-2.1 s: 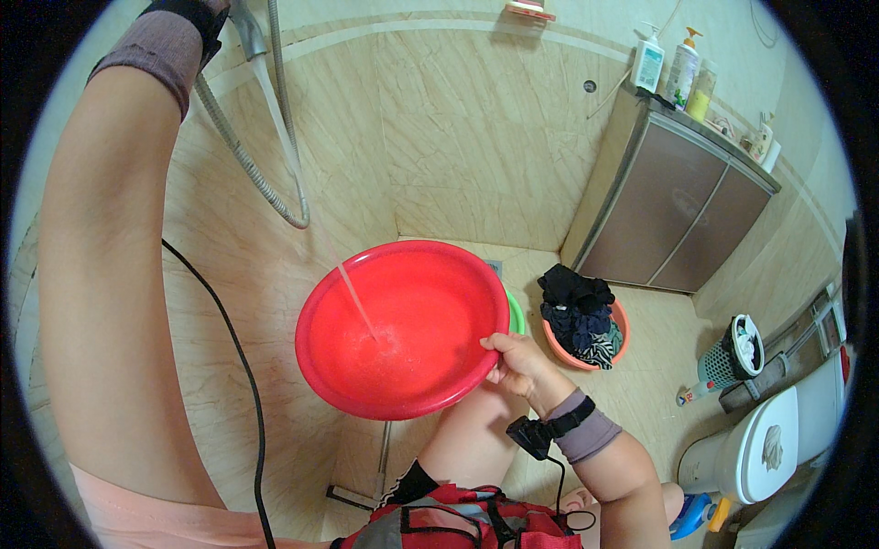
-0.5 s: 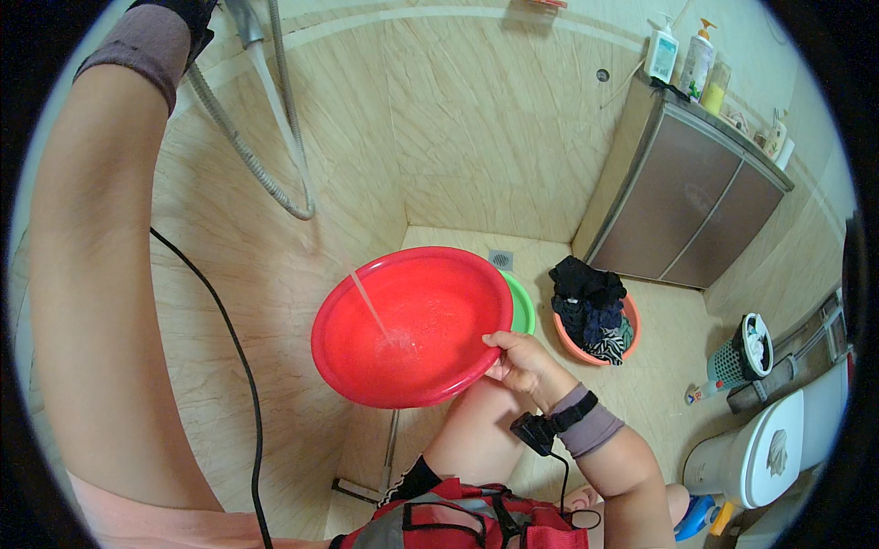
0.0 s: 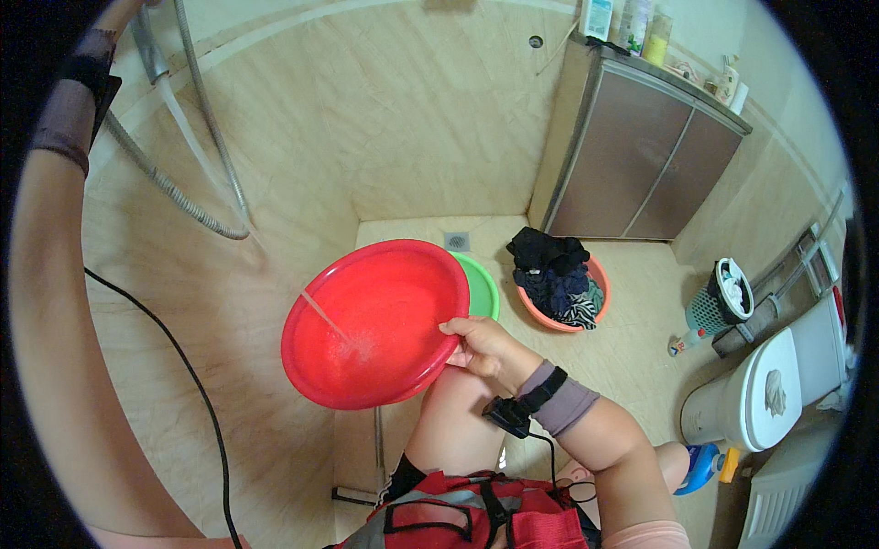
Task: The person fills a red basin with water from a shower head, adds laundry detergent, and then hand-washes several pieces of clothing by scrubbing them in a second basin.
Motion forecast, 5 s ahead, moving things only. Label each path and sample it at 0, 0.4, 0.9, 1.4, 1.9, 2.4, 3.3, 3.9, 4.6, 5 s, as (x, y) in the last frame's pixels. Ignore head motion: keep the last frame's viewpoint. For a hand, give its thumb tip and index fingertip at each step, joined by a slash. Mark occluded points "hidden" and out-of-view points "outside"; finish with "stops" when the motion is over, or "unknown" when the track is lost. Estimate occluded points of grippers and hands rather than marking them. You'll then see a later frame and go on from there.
red plastic basin: (375, 324) (373, 324) (375, 325) (377, 323) (376, 327) (376, 325) (520, 271) (631, 392) (625, 386) (621, 395)
right hand: (441, 325)/(436, 322) (445, 324)/(438, 322) (452, 329)/(444, 326) (453, 330)/(446, 326) (451, 335)/(446, 329) (455, 332)/(447, 328) (597, 323)/(589, 311) (638, 423)/(638, 422) (622, 416)/(616, 412) (624, 419)/(621, 421)

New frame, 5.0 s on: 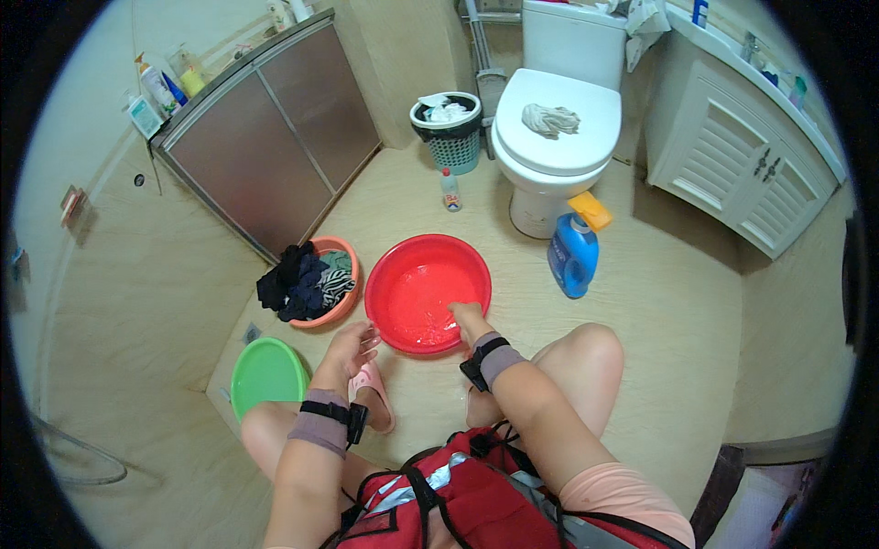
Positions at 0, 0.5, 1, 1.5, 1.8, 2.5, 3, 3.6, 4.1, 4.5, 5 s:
orange soap bar: (591, 210) (591, 210) (581, 207) (578, 208) (585, 211) (559, 150) (539, 151) stops
blue detergent bottle: (573, 255) (573, 255) (573, 255) (573, 255) (573, 255) (573, 255) (573, 255) (573, 255) (564, 258) (550, 278) (507, 271)
translucent blue bottle cap: hidden hidden hidden hidden hidden hidden hidden (584, 226) (578, 227) (529, 229) (463, 261)
left hand: (367, 323)/(373, 324) (398, 224)/(410, 225) (416, 273)/(424, 272) (420, 269)/(428, 269) (425, 267)/(433, 268) (434, 274)/(443, 275) (416, 276)/(424, 276) (437, 270)/(445, 271) (425, 273)/(432, 274) (445, 279)/(450, 281) (463, 274)/(453, 247)
right hand: (447, 305)/(456, 305) (570, 171)/(590, 163) (581, 222)/(607, 205) (579, 223)/(595, 200) (586, 224)/(604, 202) (563, 163)/(581, 137) (553, 156)/(576, 134) (582, 266)/(590, 264) (564, 276)/(575, 258) (556, 278)/(560, 256) (528, 280)/(507, 253)

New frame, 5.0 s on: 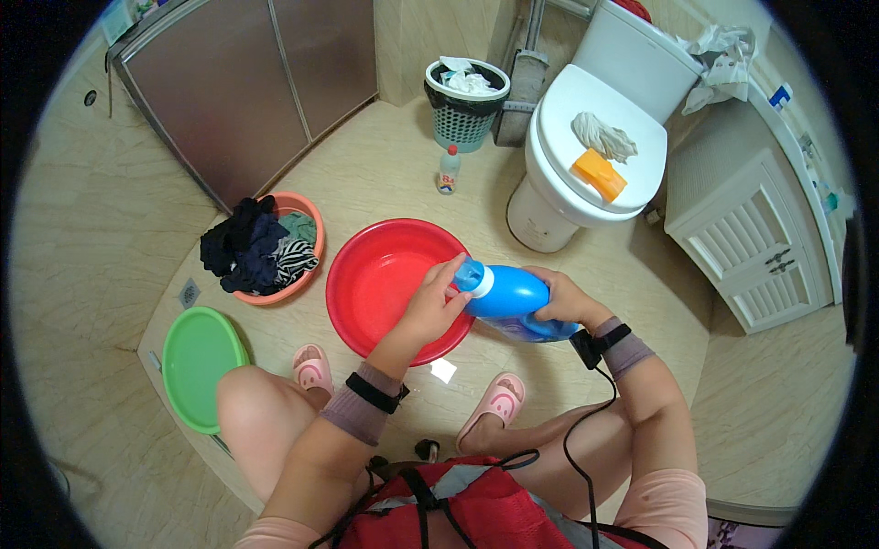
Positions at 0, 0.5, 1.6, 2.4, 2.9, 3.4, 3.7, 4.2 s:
blue detergent bottle: (519, 301) (497, 313) (491, 318) (500, 314) (496, 311) stops
translucent blue bottle cap: (468, 274) (454, 295) (448, 299) (412, 277) (406, 276) stops
left hand: (468, 294)/(463, 256) (462, 305)/(446, 278) (455, 300)/(432, 278) (412, 263)/(402, 279) (405, 261)/(398, 279) stops
right hand: (538, 315)/(519, 276) (532, 325)/(506, 285) (527, 327)/(500, 290) (527, 322)/(507, 288) unknown

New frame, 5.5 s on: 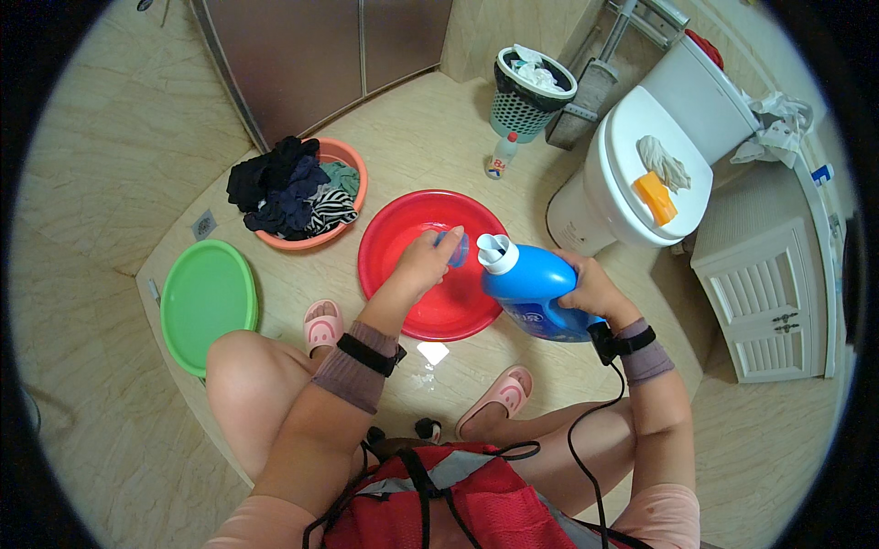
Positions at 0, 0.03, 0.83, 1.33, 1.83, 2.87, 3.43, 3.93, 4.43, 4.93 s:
blue detergent bottle: (537, 288) (537, 288) (541, 300) (550, 302) (563, 298) (586, 319) (578, 319) stops
translucent blue bottle cap: (453, 247) (454, 247) (483, 268) (495, 271) (529, 254) (617, 302) (626, 307) stops
left hand: (458, 230)/(454, 246) (460, 229)/(456, 246) (503, 266)/(468, 261) (512, 269)/(502, 248) (475, 239)/(471, 223) (413, 241)/(416, 241) (414, 255)/(417, 254) (385, 260)/(389, 258) (356, 270)/(359, 271) (374, 285)/(381, 287)
right hand: (561, 304)/(547, 262) (561, 305)/(548, 262) (561, 318)/(543, 275) (566, 320)/(551, 279) (579, 314)/(571, 280) (612, 333)/(621, 313) (639, 259)/(645, 242) (551, 267)/(555, 245) (498, 257)/(501, 238) (448, 244)/(452, 229)

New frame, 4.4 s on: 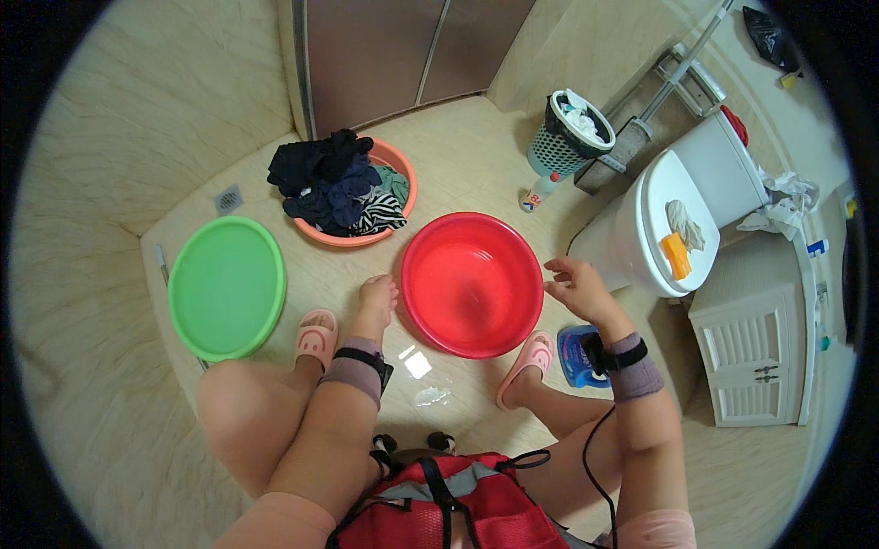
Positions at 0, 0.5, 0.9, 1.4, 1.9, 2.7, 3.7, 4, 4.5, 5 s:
orange basin of clothes: (349, 192) (349, 192) (349, 192) (349, 192) (349, 192) (349, 192) (349, 192) (344, 193) (355, 219) (361, 230)
zebra-striped garment: (379, 211) (379, 211) (379, 211) (379, 211) (379, 211) (379, 211) (379, 211) (367, 223) (352, 260) (350, 276)
left hand: (389, 276)/(390, 277) (403, 294)/(407, 297) (408, 296)/(410, 297) (402, 298)/(406, 300) (401, 296)/(405, 298) (394, 294)/(398, 295) (381, 290)/(383, 291) (375, 292)/(377, 293) (366, 292)/(368, 293) (352, 286)/(351, 288)
right hand: (546, 287)/(548, 270) (493, 266)/(495, 253) (478, 300)/(488, 286) (465, 309)/(461, 304) (461, 312)/(456, 302) (412, 308)/(425, 287) (385, 234)/(380, 204) (383, 238)/(379, 220) (363, 270)/(368, 255) (379, 296)/(361, 269)

